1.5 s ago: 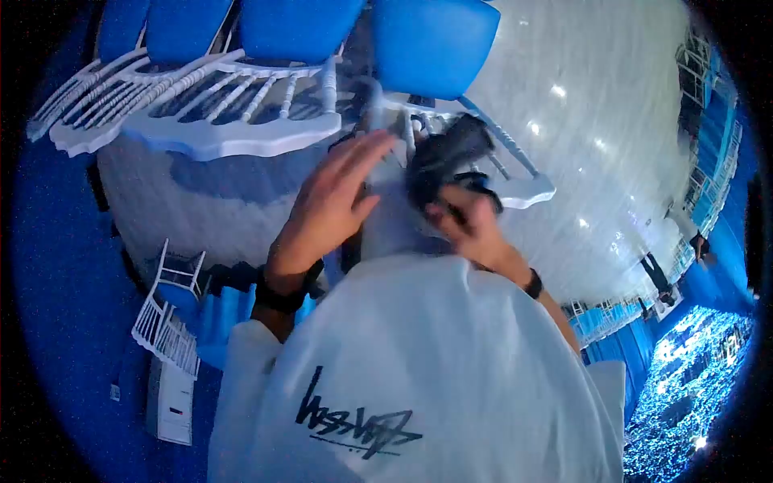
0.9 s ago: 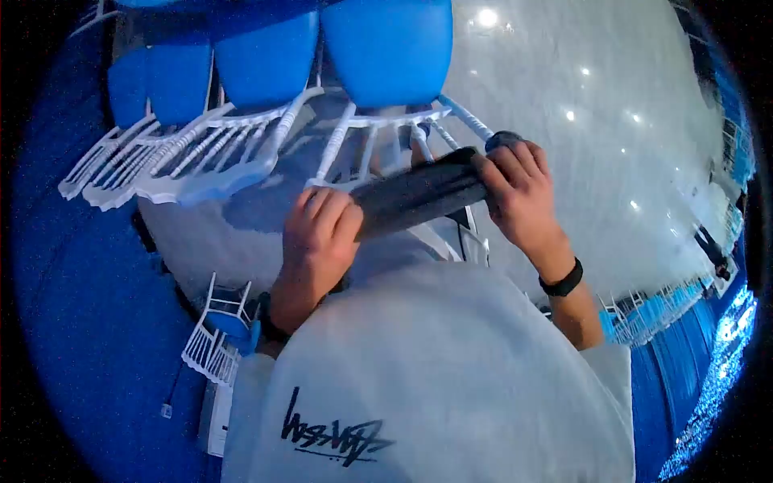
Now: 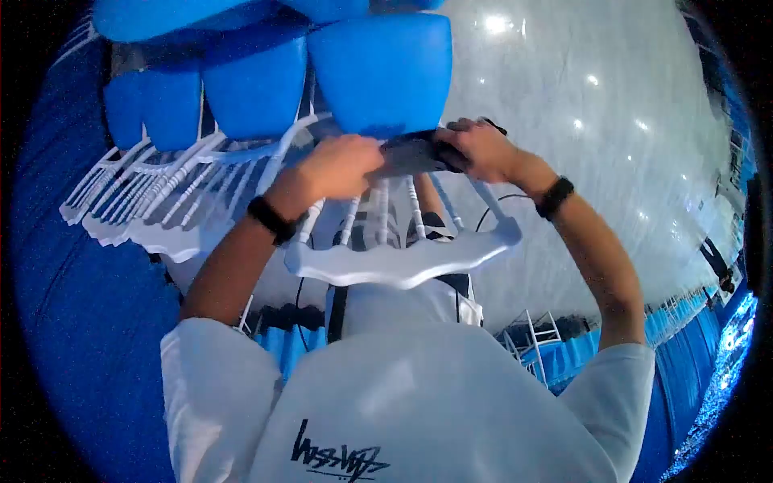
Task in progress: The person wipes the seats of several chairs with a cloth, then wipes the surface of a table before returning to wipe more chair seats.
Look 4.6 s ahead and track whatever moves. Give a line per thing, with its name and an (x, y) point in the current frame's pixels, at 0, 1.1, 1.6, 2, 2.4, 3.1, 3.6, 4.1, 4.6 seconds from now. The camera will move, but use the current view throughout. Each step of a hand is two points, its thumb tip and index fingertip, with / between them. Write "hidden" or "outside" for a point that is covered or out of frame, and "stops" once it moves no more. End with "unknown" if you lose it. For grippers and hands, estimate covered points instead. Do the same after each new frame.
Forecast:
dark gray cloth with black trim: (413, 152) (390, 160) (385, 165) (385, 162) (369, 153) (363, 159) (364, 168) (360, 168) (363, 158)
left hand: (361, 179)/(368, 170) (375, 156)/(386, 151) (375, 162)/(382, 153) (371, 154)/(387, 149) (346, 161)/(357, 155) (349, 162)/(358, 154) (351, 161)/(358, 154) (351, 159)/(354, 155) (351, 161)/(361, 158)
right hand: (448, 153)/(442, 144) (396, 160)/(397, 156) (394, 161)/(389, 152) (389, 153)/(383, 147) (387, 151)/(380, 140) (372, 149)/(376, 143) (372, 166)/(363, 157) (372, 166)/(365, 158) (376, 154)/(368, 151)

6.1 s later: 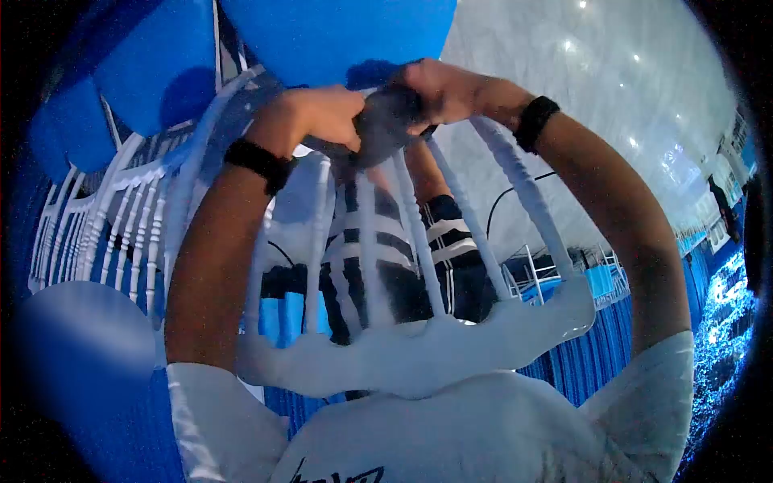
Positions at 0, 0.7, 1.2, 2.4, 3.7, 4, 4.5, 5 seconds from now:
dark gray cloth with black trim: (384, 121) (385, 133) (416, 125) (418, 123) (417, 97) (382, 17) (367, 30) outside
left hand: (351, 151)/(349, 125) (365, 132)/(372, 119) (399, 132)/(393, 115) (406, 134)/(403, 117) (399, 112)/(402, 90) (347, 26)/outside (369, 62)/(378, 25) outside
right hand: (415, 126)/(392, 97) (395, 128)/(384, 119) (439, 123)/(427, 107) (439, 116)/(430, 108) (437, 87)/(421, 76) (425, 31)/outside (417, 39)/(391, 25) outside

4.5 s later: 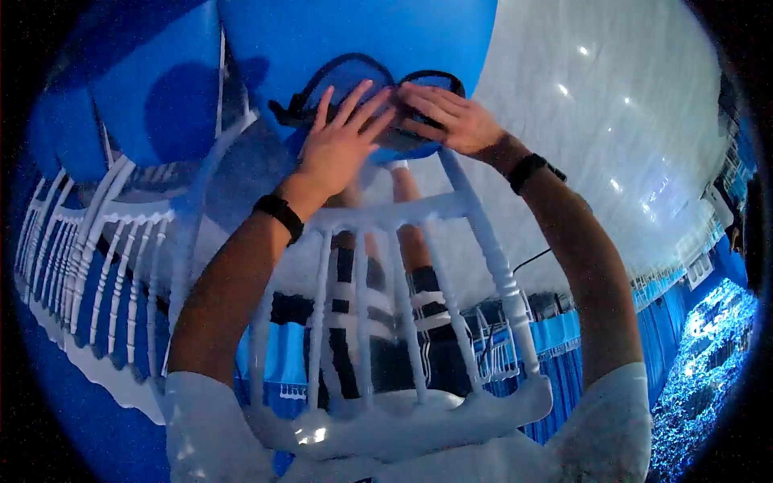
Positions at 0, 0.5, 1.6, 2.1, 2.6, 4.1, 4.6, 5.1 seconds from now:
dark gray cloth with black trim: (380, 109) outside outside (412, 26) (366, 50) (406, 132) (486, 17) (426, 77)
left hand: (377, 144)/(392, 105) outside outside (440, 65)/(465, 41) (389, 88)/(409, 69) (427, 142)/(423, 135) outside (400, 116)/(430, 91)
right hand: (429, 125)/(406, 109) outside (412, 7)/outside (470, 94)/(468, 63) (450, 112)/(437, 90) (445, 138)/(422, 126) (495, 2)/outside (466, 126)/(445, 103)

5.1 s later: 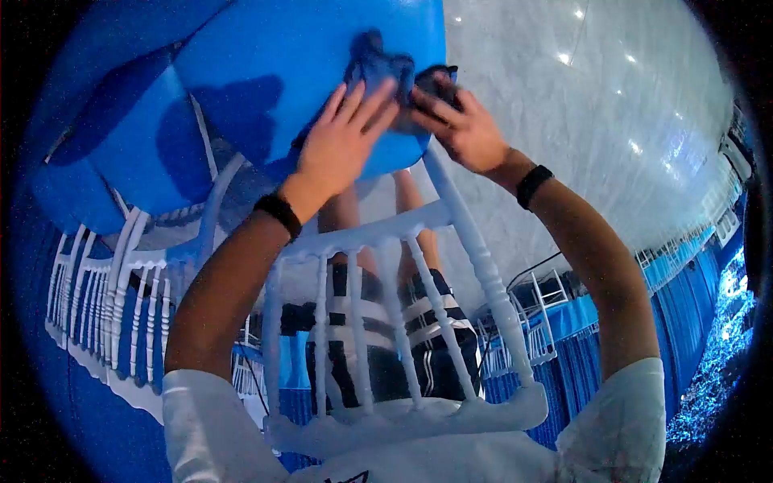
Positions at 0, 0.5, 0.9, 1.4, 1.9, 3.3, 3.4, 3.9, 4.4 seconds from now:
dark gray cloth with black trim: (386, 91) (354, 103) (289, 80) (396, 168) (543, 263) outside outside outside (491, 472)
left hand: (370, 136)/(393, 105) (307, 139)/(342, 117) (260, 125)/(271, 95) (317, 250)/(310, 235) outside/(226, 468) outside outside outside outside
right hand: (441, 130)/(412, 113) (415, 112)/(382, 115) (338, 105)/(297, 93) (441, 166)/(431, 163) (564, 299)/(556, 290) outside outside outside (506, 459)/(514, 448)

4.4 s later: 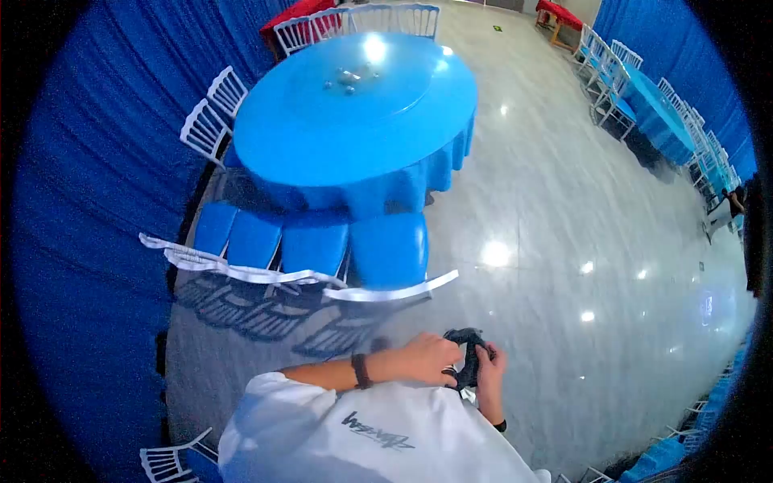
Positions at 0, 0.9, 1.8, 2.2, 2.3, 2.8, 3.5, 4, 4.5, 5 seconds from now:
dark gray cloth with black trim: (466, 355) (555, 207) (531, 108) (489, 91) (479, 89) (432, 103) (427, 118) (450, 103) (459, 76) (451, 58)
left hand: (454, 379)/(450, 359) (537, 206)/(534, 200) (509, 99)/(508, 110) (462, 95)/(464, 106) (450, 84)/(448, 94) (438, 106)/(429, 100) (429, 136)/(412, 131) (458, 119)/(440, 109) (467, 87)/(450, 80) (457, 64)/(446, 60)
right hand: (478, 348)/(483, 343) (579, 214)/(577, 210) (546, 101)/(551, 109) (508, 78)/(508, 83) (496, 79)/(495, 83) (476, 105)/(474, 99) (437, 121)/(424, 117) (463, 104)/(451, 95) (470, 76)/(462, 70) (458, 58)/(450, 54)

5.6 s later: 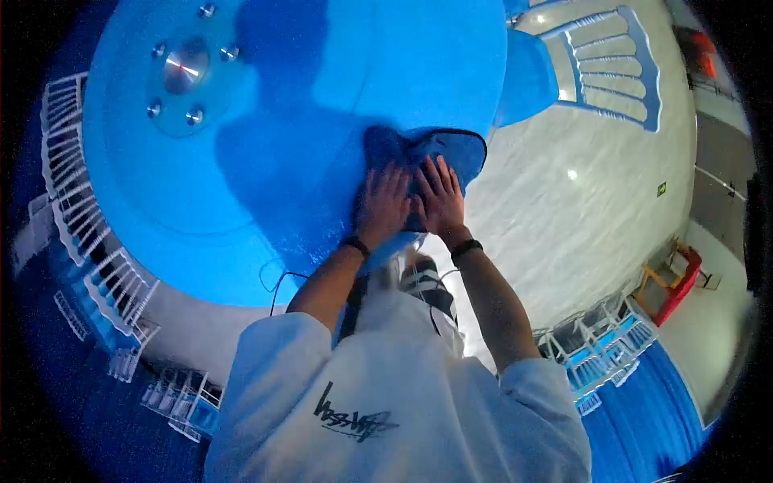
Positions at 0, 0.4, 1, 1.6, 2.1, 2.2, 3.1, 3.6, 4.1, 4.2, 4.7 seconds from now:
dark gray cloth with black trim: (420, 169) (439, 89) (431, 31) (330, 191) (267, 265) (271, 266) (440, 104) (467, 57) (339, 31) (326, 46) (279, 169)
left hand: (409, 200)/(404, 175) (434, 113)/(418, 90) (436, 43)/(417, 23) (337, 222)/(309, 212) (270, 282)/(249, 285) (273, 283)/(253, 288) (442, 138)/(420, 123) (454, 66)/(446, 63) (280, 226)/(279, 220) (269, 225)/(269, 220) (282, 217)/(282, 212)
right hand: (419, 195)/(420, 167) (440, 107)/(429, 80) (439, 31)/(422, 10) (346, 197)/(319, 190) (276, 277)/(254, 279) (281, 278)/(259, 282) (470, 131)/(445, 123) (459, 46)/(451, 40) (348, 56)/(316, 43) (331, 89)/(296, 77) (308, 207)/(277, 208)

